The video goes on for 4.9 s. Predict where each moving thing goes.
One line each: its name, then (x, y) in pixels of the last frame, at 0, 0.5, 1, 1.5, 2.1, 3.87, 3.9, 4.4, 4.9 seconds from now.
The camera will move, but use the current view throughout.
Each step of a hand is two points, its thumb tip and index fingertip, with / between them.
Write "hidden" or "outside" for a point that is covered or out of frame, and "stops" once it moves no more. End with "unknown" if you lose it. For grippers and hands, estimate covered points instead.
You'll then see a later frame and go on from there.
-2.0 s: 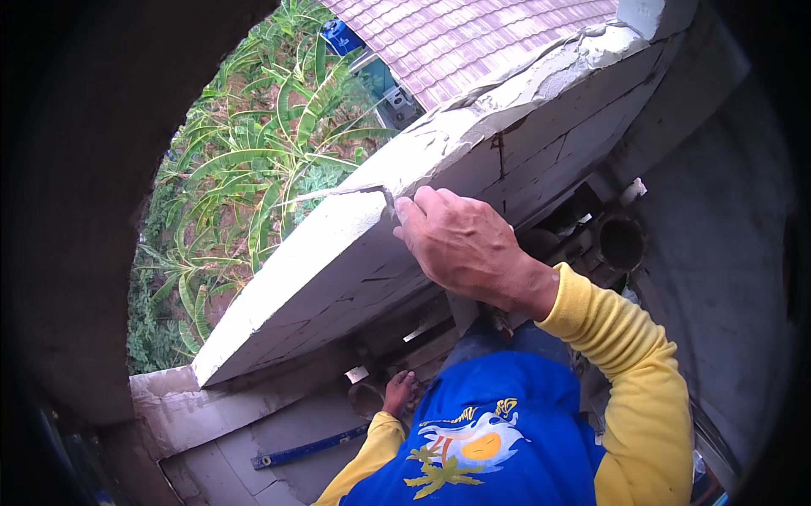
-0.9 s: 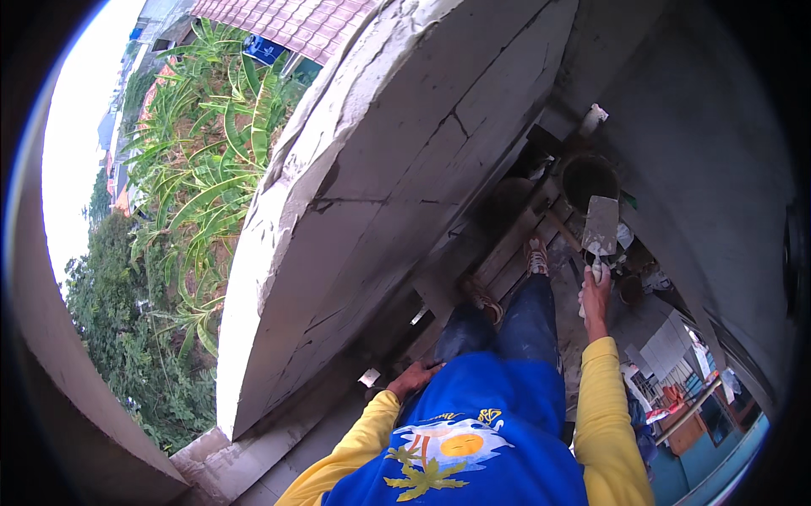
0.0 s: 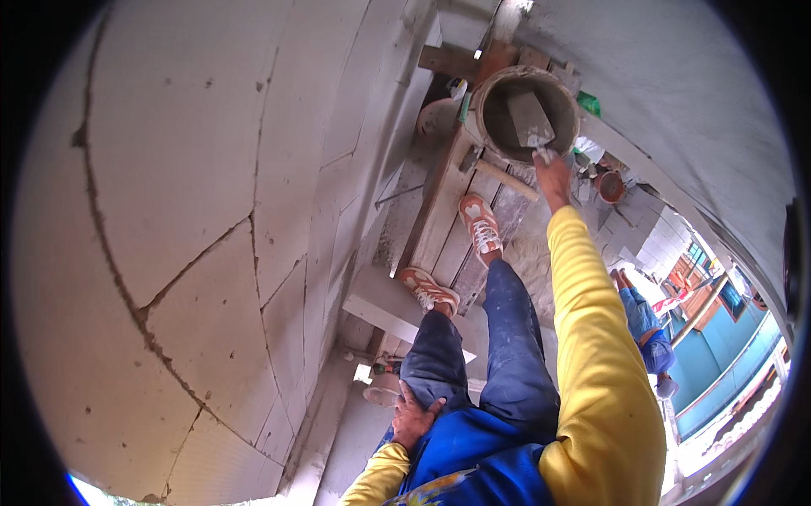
metal trowel with wooden handle: (535, 129) (516, 228) outside (157, 493) (204, 480) (511, 266) (510, 267) (493, 272) (405, 234)
large white concrete block: (399, 312) (399, 312) (399, 312) (399, 312) (399, 312) (409, 318) (408, 315) (402, 312) (373, 316)
left hand: (446, 402)/(397, 383) (391, 374)/(378, 357) (357, 384)/(357, 373) (372, 384)/(378, 373) (368, 393)/(368, 381) (381, 302)/(354, 312) (377, 294)/(350, 306) (396, 311)/(364, 318) (391, 343)/(348, 347)
right hand: (534, 153)/(546, 151) (567, 368)/(583, 307) outside outside outside/(257, 487) (473, 310)/(483, 301) (474, 310)/(484, 300) (461, 307)/(473, 302) (393, 270)/(399, 262)

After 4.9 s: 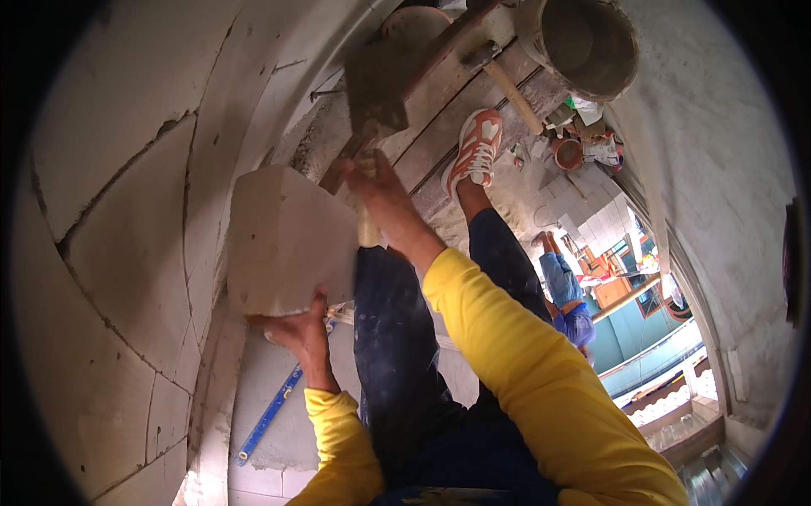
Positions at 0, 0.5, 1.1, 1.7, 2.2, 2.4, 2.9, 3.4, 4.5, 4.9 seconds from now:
metal trowel with wooden handle: (376, 114) (545, 52) (670, 42) (583, 43) (607, 60) (673, 62) (671, 126) hidden (675, 68) (617, 57)
large white concrete block: (294, 243) (275, 296) (531, 101) (530, 24) outside outside outside outside outside outside
left hand: (320, 290)/(251, 292) (312, 328)/(289, 315) (416, 237)/(386, 222) (468, 186)/(431, 163) (512, 117)/(421, 30) (548, 104)/outside (611, 103)/outside (629, 84)/outside (497, 127)/(342, 32) (489, 121)/(343, 30)
right hand: (346, 168)/(351, 159) (353, 178)/(369, 116) (587, 38)/(564, 38) (580, 56)/(582, 59) (613, 99)/(613, 102) (662, 120)/(659, 110) (655, 175)/(679, 166) (745, 174)/(760, 141) (667, 123)/(679, 108) (590, 78)/(603, 83)

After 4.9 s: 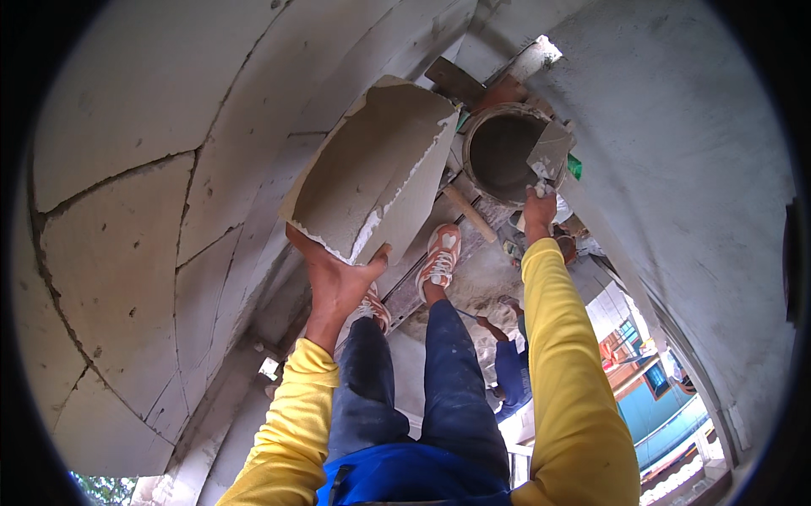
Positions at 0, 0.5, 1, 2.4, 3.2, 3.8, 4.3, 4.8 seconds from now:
large white concrete block: (374, 171) (438, 146) (468, 188) (275, 436) hidden hidden hidden hidden
left hand: (381, 254)/(305, 210) (437, 215)/(367, 148) (451, 219)/(397, 124) outside/(197, 484) unknown
right hand: (526, 187)/(542, 188) (400, 296)/(389, 287) (442, 212)/(416, 188) (385, 428)/(402, 391) unknown

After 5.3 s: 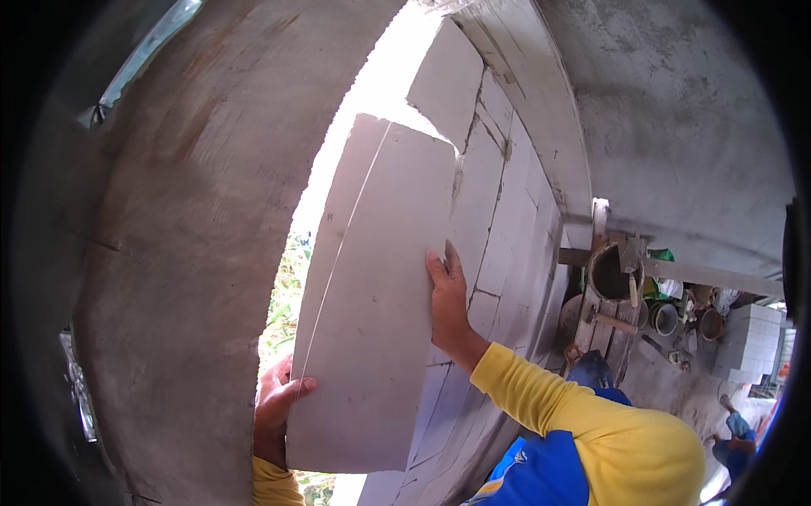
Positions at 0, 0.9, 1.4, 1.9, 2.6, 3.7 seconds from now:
large white concrete block: (370, 297) (382, 269) (381, 267) (375, 281) (372, 281) (379, 264)
left hand: (315, 383)/(316, 353) (336, 367)/(317, 333) (339, 366)/(311, 322) (339, 361)/(308, 318) (336, 359)/(308, 314) (346, 370)/(301, 303)
right hand: (433, 253)/(434, 246) (428, 250)/(448, 255) (430, 248)/(443, 248) (433, 244)/(447, 245) (431, 243)/(445, 244) (447, 250)/(451, 256)

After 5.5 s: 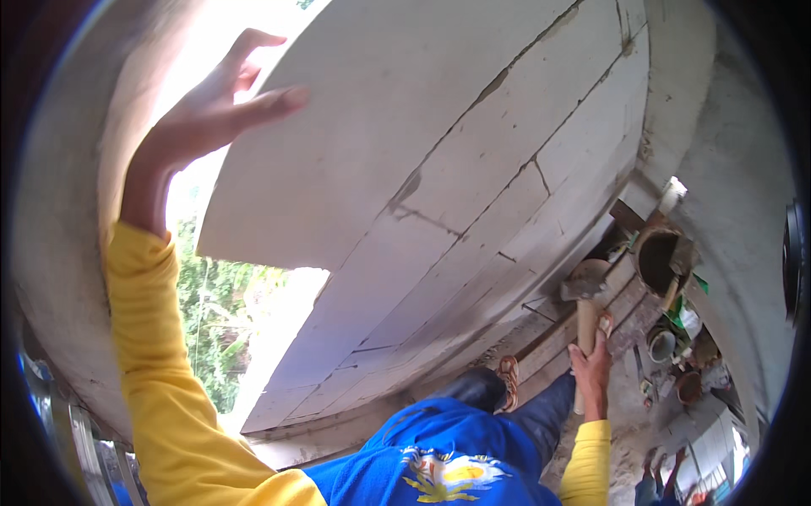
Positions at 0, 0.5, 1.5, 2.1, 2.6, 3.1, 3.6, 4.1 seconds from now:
large white concrete block: (367, 114) (328, 131) (380, 76) (389, 69) (357, 105) (350, 124) (357, 133) (334, 126)
small sledgehammer with wooden handle: (587, 319) (326, 352) (247, 311) (246, 332) (265, 336) (271, 317) (278, 332) (268, 345)
left hand: (298, 108)/(282, 56) (291, 44)/(322, 29) (347, 126)/(318, 29) (348, 124)/(320, 26) (358, 117)/(326, 26) (349, 113)/(316, 27) (359, 86)/(333, 27) (278, 156)/(285, 84)
right hand: (563, 352)/(584, 338) (369, 372)/(388, 348) (305, 326)/(321, 295) (302, 346)/(318, 311) (313, 355)/(329, 321) (318, 342)/(340, 307) (328, 354)/(348, 319) (320, 367)/(343, 330)

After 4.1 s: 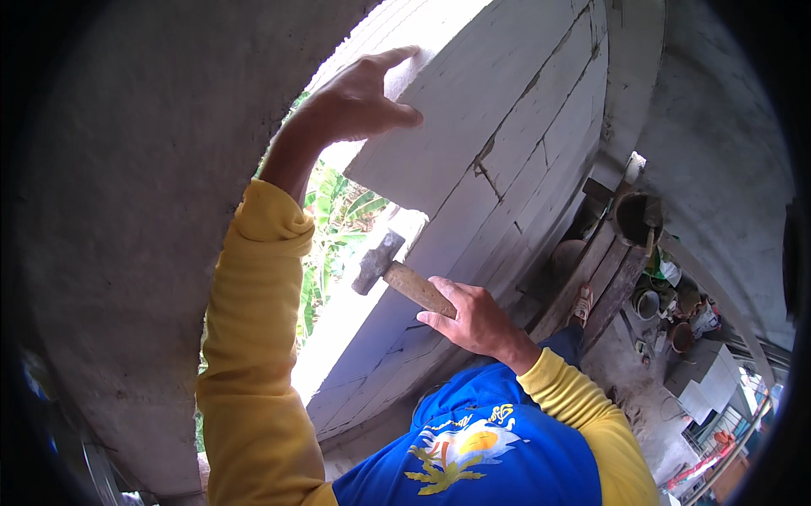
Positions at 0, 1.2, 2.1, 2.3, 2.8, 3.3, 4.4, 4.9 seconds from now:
large white concrete block: (463, 95) (461, 82) (455, 82) (460, 83) (462, 79) (456, 70) (454, 77) (454, 77)
small sledgehammer with wooden handle: (405, 281) (392, 259) (371, 282) (398, 257) (368, 282) (420, 301) (593, 327) (603, 305)
left hand: (420, 109)/(405, 60) (443, 124)/(430, 38) (438, 124)/(429, 38) (439, 118)/(427, 35) (441, 122)/(425, 37) (441, 114)/(420, 35) (525, 219)/(535, 175) (519, 390)/(495, 377)
right hand: (423, 319)/(435, 281) (409, 302)/(419, 269) (401, 304)/(411, 270) (412, 299)/(427, 266) (396, 309)/(406, 275) (436, 338)/(446, 302) (579, 354)/(599, 342) (597, 311)/(603, 315)

